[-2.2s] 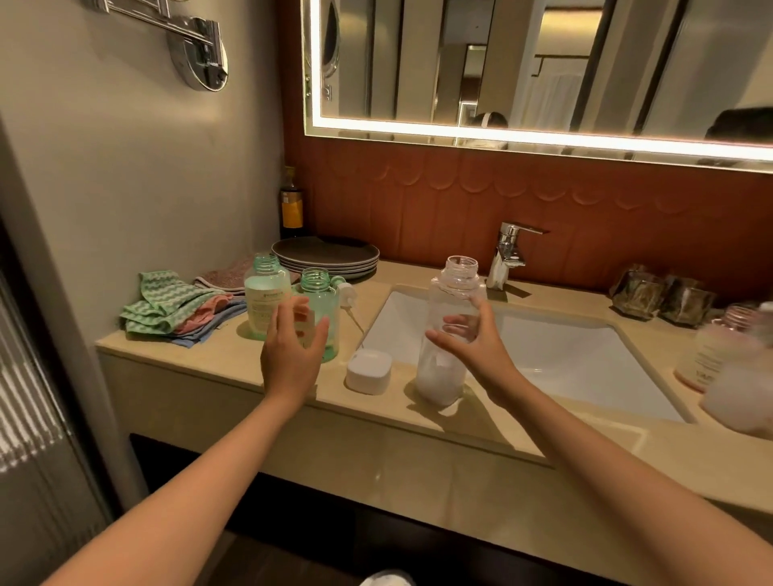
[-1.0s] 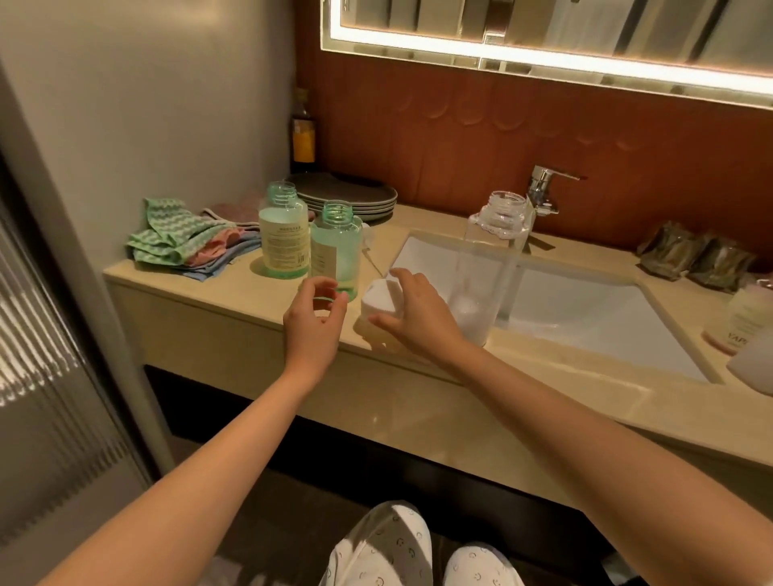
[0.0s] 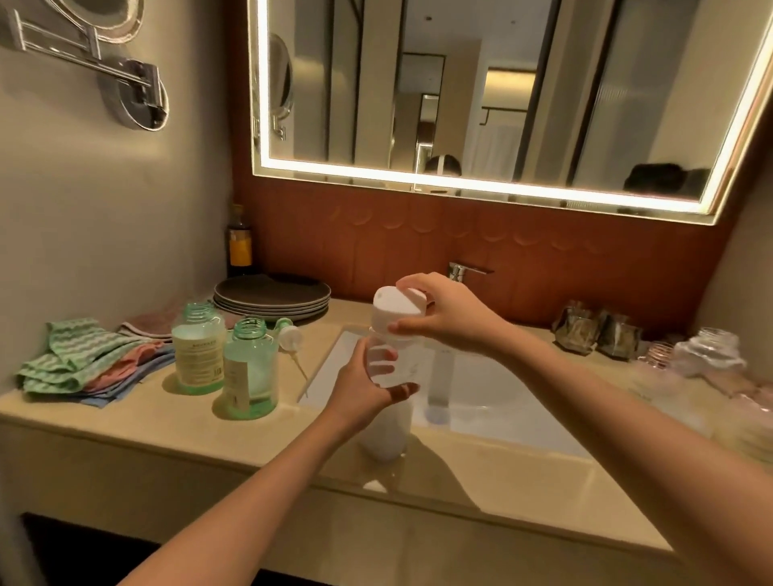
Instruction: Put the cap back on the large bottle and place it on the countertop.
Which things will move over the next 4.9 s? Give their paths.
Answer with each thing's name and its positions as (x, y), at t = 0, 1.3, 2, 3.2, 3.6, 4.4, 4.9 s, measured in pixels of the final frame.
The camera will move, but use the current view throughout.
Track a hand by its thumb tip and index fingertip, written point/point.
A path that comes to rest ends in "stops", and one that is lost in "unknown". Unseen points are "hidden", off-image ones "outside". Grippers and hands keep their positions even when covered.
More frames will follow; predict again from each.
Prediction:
left hand: (421, 381)/(389, 332) (417, 381)/(388, 337) (418, 380)/(388, 337) (417, 379)/(387, 336) (416, 381)/(386, 337) (420, 382)/(387, 335) (274, 379)/(242, 357)
right hand: (384, 324)/(391, 283) (376, 312)/(380, 282) (382, 312)/(386, 270) (365, 301)/(380, 275) (373, 292)/(397, 298) (363, 305)/(395, 294) (353, 388)/(387, 347)

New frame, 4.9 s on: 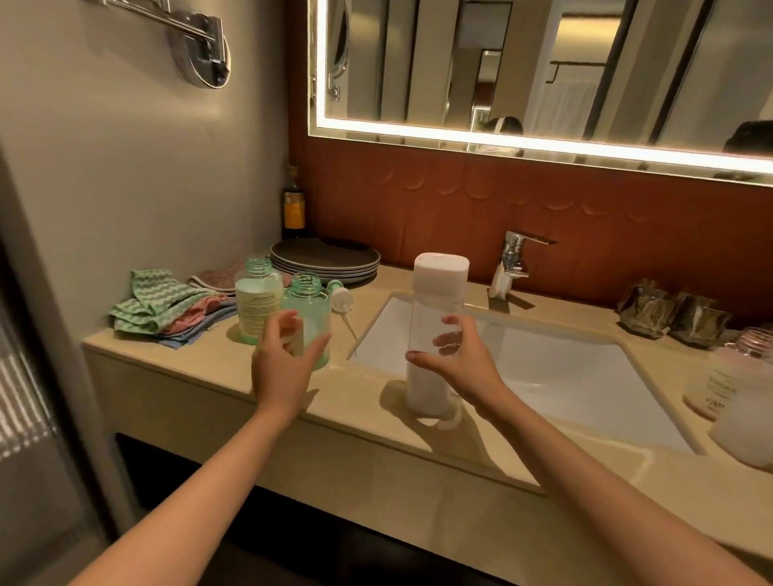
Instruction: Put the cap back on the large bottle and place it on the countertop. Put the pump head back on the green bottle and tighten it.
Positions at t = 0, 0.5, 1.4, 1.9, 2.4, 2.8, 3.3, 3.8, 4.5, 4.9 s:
tall clear bottle: (434, 344) (353, 292) (314, 286) stops
white square cap: (441, 273) (358, 230) (312, 229) stops
green soap bottle: (307, 320) (277, 318) (258, 311) (292, 312) (303, 302) (304, 306) (329, 324) (353, 332) stops
green and white pump head: (341, 297) (341, 297) (341, 297) (341, 297) (347, 286) (350, 287) (396, 248) (396, 193) (347, 260) (347, 275)
left hand: (327, 334)/(299, 311) (300, 330)/(256, 292) (284, 331)/(239, 292) (311, 332)/(270, 292) (317, 328)/(279, 288) (316, 326)/(280, 289) (346, 341)/(309, 298) (367, 349)/(332, 311) stops
right hand: (404, 348)/(439, 312) (330, 292)/(364, 268) (303, 285)/(339, 262) (360, 283)/(371, 272) (352, 298)/(345, 268) (358, 295)/(355, 274) (389, 266)/(405, 244) (384, 216)/(406, 198) (341, 277)/(356, 256) (341, 296)/(354, 275)

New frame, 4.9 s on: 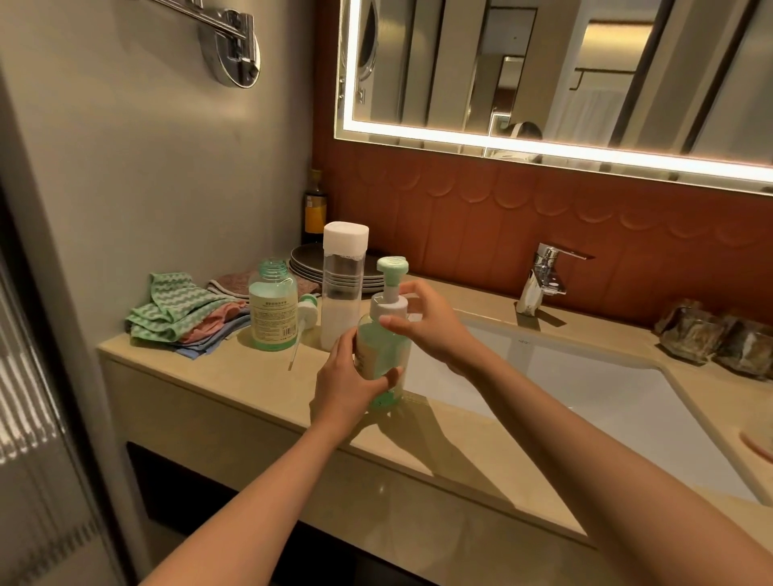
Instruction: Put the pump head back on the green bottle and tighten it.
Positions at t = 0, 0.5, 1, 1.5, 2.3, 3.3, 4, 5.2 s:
green soap bottle: (384, 358) (383, 359) (383, 360) (381, 357) (382, 357) (383, 360) (384, 346) (371, 299)
green soap bottle: (273, 307) (273, 307) (273, 307) (273, 307) (273, 307) (273, 307) (273, 307) (268, 322)
green and white pump head: (390, 295) (389, 294) (389, 294) (390, 292) (391, 292) (391, 294) (397, 285) (375, 251)
left hand: (397, 369)/(361, 328) (399, 368)/(361, 327) (398, 368)/(362, 327) (401, 368)/(363, 327) (399, 369)/(362, 330) (397, 369)/(363, 327) (351, 339)/(312, 311) (288, 319)/(247, 289)
right hand: (373, 313)/(387, 289) (382, 297)/(383, 279) (386, 296)/(379, 284) (377, 294)/(377, 278) (360, 304)/(387, 283) (380, 300)/(385, 281) (378, 299)/(397, 278) (324, 309)/(330, 318)

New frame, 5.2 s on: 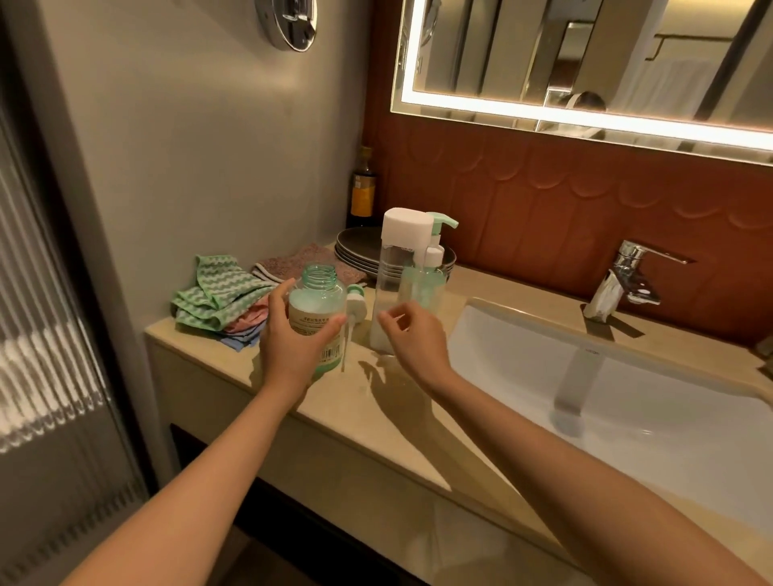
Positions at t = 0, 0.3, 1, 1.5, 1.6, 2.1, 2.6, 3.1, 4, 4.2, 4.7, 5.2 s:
green soap bottle: (318, 318) (292, 323) (329, 355) (503, 402) (522, 404) (526, 404) (527, 400) (515, 399) (515, 401) (516, 401) (519, 405) (519, 399)
green and white pump head: (355, 306) (351, 307) (414, 297) (711, 354) (697, 360) (677, 221) (600, 244) (545, 323) (536, 326) (541, 328) stops
left hand: (340, 317)/(297, 280) (319, 324)/(278, 283) (355, 353)/(312, 306) (519, 404)/(480, 342) (535, 407)/(496, 344) (536, 411)/(501, 345) (536, 412)/(500, 339) (528, 414)/(488, 353) (521, 414)/(488, 353) (530, 412)/(488, 354) stops
right hand: (379, 308)/(384, 317) (338, 325)/(355, 332) (458, 347)/(444, 368) (638, 359)/(644, 350) (668, 355)/(681, 334) (635, 228)/(626, 215) (559, 254)/(564, 239) (531, 314)/(525, 310) (526, 324)/(508, 318) (524, 331)/(531, 318) (525, 341)/(541, 317) (518, 337)/(538, 315)

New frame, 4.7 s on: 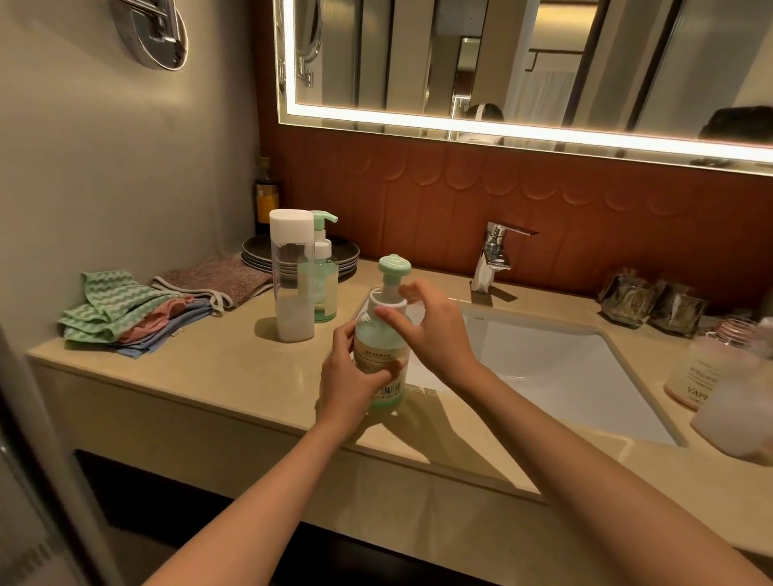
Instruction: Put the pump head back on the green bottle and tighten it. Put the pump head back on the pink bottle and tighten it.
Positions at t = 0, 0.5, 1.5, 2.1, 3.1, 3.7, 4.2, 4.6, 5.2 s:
green soap bottle: (382, 356) (382, 352) (381, 354) (381, 353) (257, 326) (271, 336) hidden hidden hidden
green and white pump head: (390, 290) (389, 290) (386, 291) (389, 291) (255, 267) (268, 272) hidden hidden hidden
tall clear bottle: (739, 404) (739, 404) (739, 404) (739, 404) (739, 404) (739, 404) (739, 404) (752, 379) (743, 399)
left hand: (399, 364)/(366, 323) (400, 364)/(365, 324) (397, 365)/(364, 325) (399, 364)/(364, 322) (281, 324)/(240, 291) (461, 334)/(438, 313) outside/(727, 385) outside/(720, 344) outside/(731, 381)
right hand: (377, 303)/(395, 284) (372, 300)/(393, 283) (365, 309)/(380, 283) (367, 310)/(384, 287) (315, 311)/(329, 291) (498, 329)/(503, 307) outside outside outside

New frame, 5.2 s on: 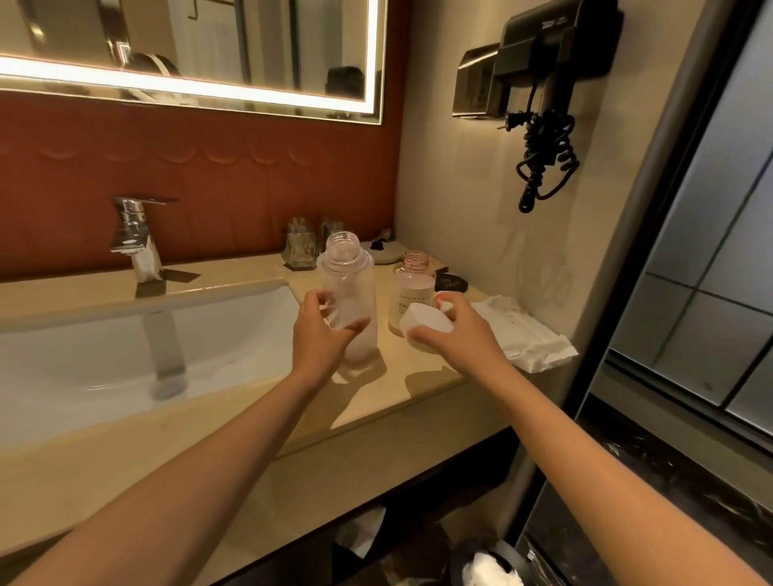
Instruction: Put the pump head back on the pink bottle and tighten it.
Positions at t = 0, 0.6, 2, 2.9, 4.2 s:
tall clear bottle: (348, 302) (355, 321) stops
white square cap: (425, 324) (366, 234) (355, 243) stops
left hand: (368, 317)/(335, 292) (371, 331)/(337, 296) stops
right hand: (408, 327)/(432, 290) (350, 236)/(363, 196) (341, 251)/(345, 212) (331, 249)/(341, 207) (333, 263)/(334, 210)

